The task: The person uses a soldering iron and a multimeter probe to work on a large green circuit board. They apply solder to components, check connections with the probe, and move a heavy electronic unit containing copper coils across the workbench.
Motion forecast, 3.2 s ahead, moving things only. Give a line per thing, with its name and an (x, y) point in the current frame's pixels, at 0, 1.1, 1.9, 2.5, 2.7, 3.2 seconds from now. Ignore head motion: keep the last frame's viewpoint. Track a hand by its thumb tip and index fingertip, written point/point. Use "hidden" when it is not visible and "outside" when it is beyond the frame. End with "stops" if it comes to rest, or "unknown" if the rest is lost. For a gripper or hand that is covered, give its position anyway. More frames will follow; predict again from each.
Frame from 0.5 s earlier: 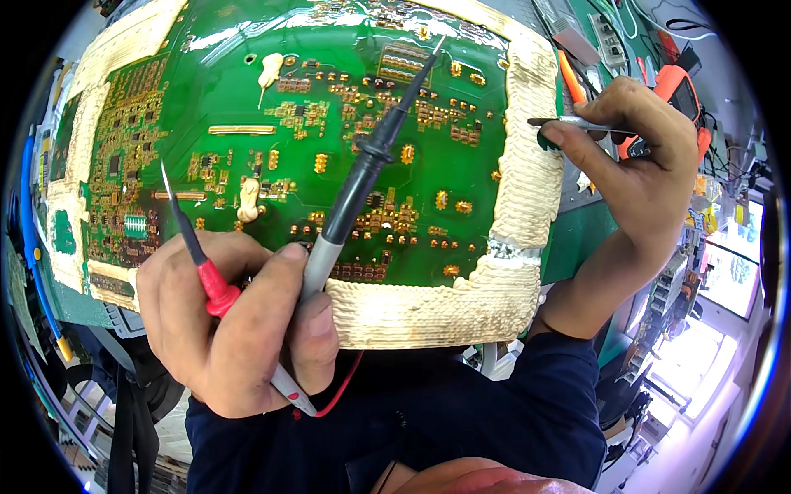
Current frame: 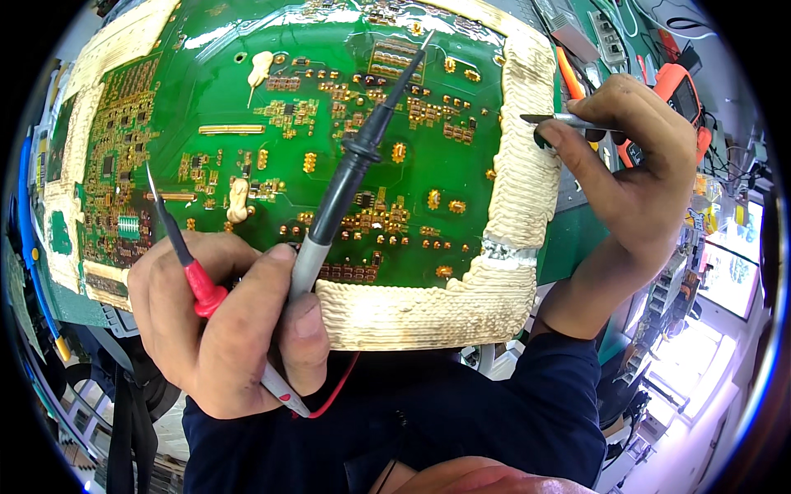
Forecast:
right hand: (557, 129)/(578, 106) (564, 126)/(573, 98) (564, 120)/(573, 105) (543, 116)/(560, 97) (541, 115)/(560, 101) (542, 109)/(558, 83)

